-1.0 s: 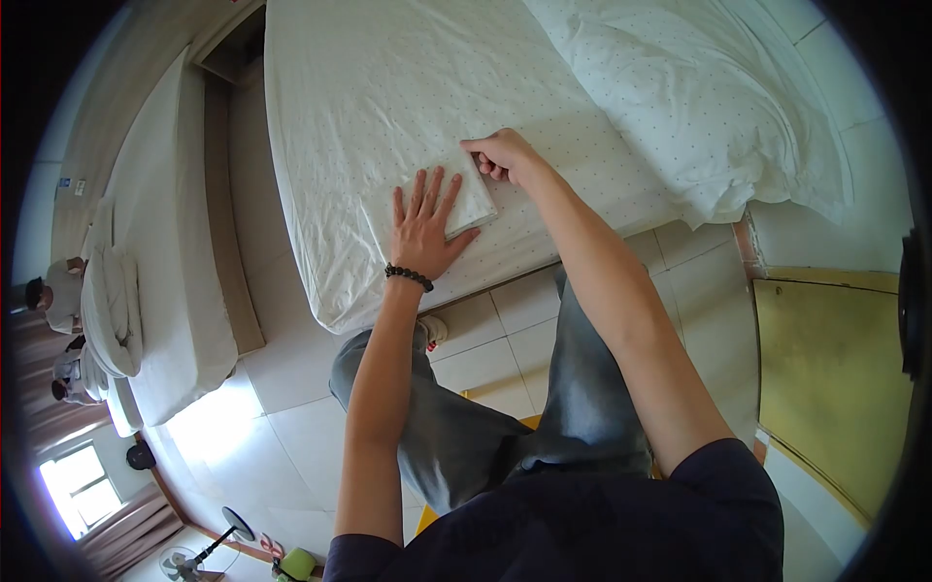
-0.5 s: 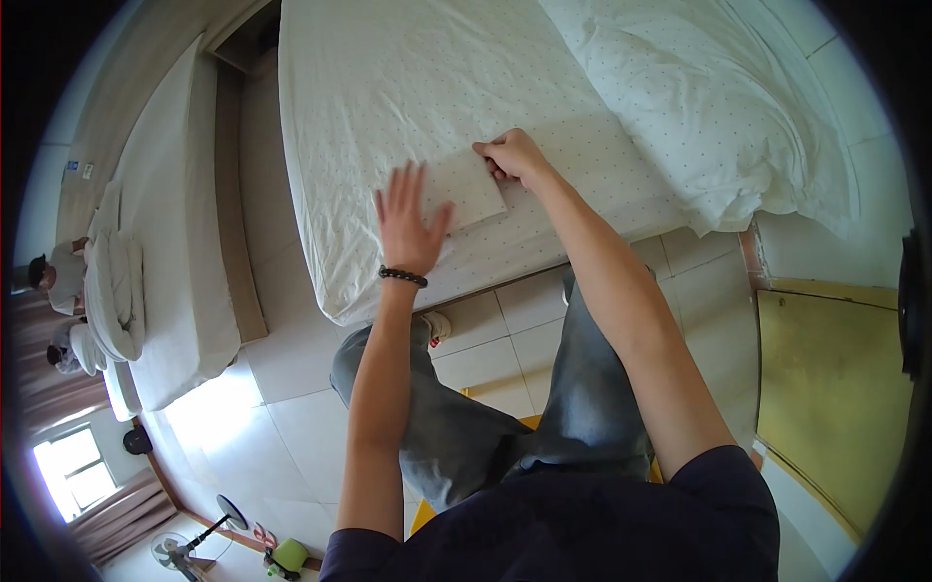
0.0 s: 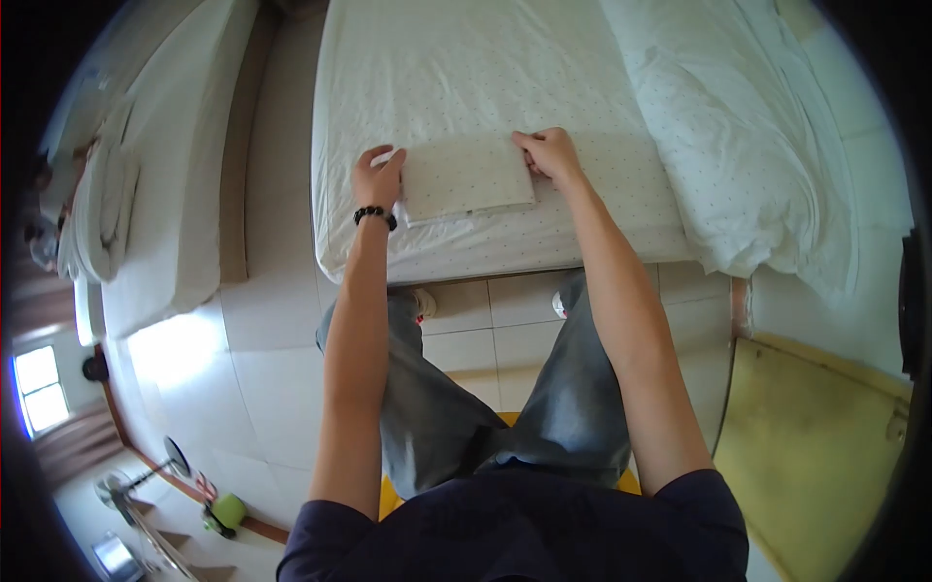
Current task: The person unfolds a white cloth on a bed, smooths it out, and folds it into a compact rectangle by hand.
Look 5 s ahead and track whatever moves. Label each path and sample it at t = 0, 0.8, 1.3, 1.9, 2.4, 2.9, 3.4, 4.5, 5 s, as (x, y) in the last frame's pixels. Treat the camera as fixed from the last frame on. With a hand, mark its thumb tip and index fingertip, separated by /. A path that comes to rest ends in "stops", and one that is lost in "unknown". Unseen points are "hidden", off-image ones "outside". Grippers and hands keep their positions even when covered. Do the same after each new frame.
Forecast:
folded white dotted cloth: (466, 176) (458, 179) (455, 182) (452, 182) (445, 188) (442, 191) (442, 191) (489, 182) (502, 180)
left hand: (398, 155)/(392, 152) (400, 153)/(400, 144) (405, 163)/(398, 150) (412, 205)/(401, 189) (407, 212)/(398, 201) (450, 207)/(441, 138) (461, 219)/(455, 159) (462, 187)/(458, 151) (457, 181)/(454, 147)
right hand: (515, 139)/(519, 156) (513, 138)/(515, 146) (519, 158)/(525, 167) (526, 198)/(526, 199) (524, 193)/(530, 201) (482, 199)/(472, 139) (478, 220)/(458, 160) (508, 174)/(525, 180) (500, 171)/(523, 166)

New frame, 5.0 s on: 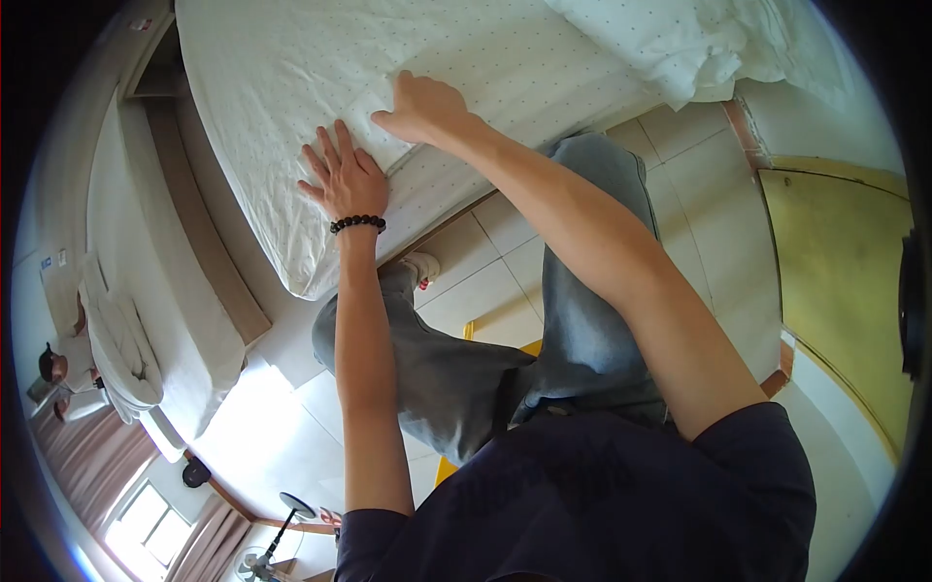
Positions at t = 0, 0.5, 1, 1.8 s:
folded white dotted cloth: (379, 131) (363, 131) (328, 166) (309, 172)
left hand: (357, 152)/(337, 125) (358, 153)/(336, 126) (305, 180)/(309, 167) (300, 161)/(297, 159)
right hand: (382, 121)/(408, 100) (351, 136)/(365, 111) (322, 159)/(317, 130) (322, 171)/(314, 132)

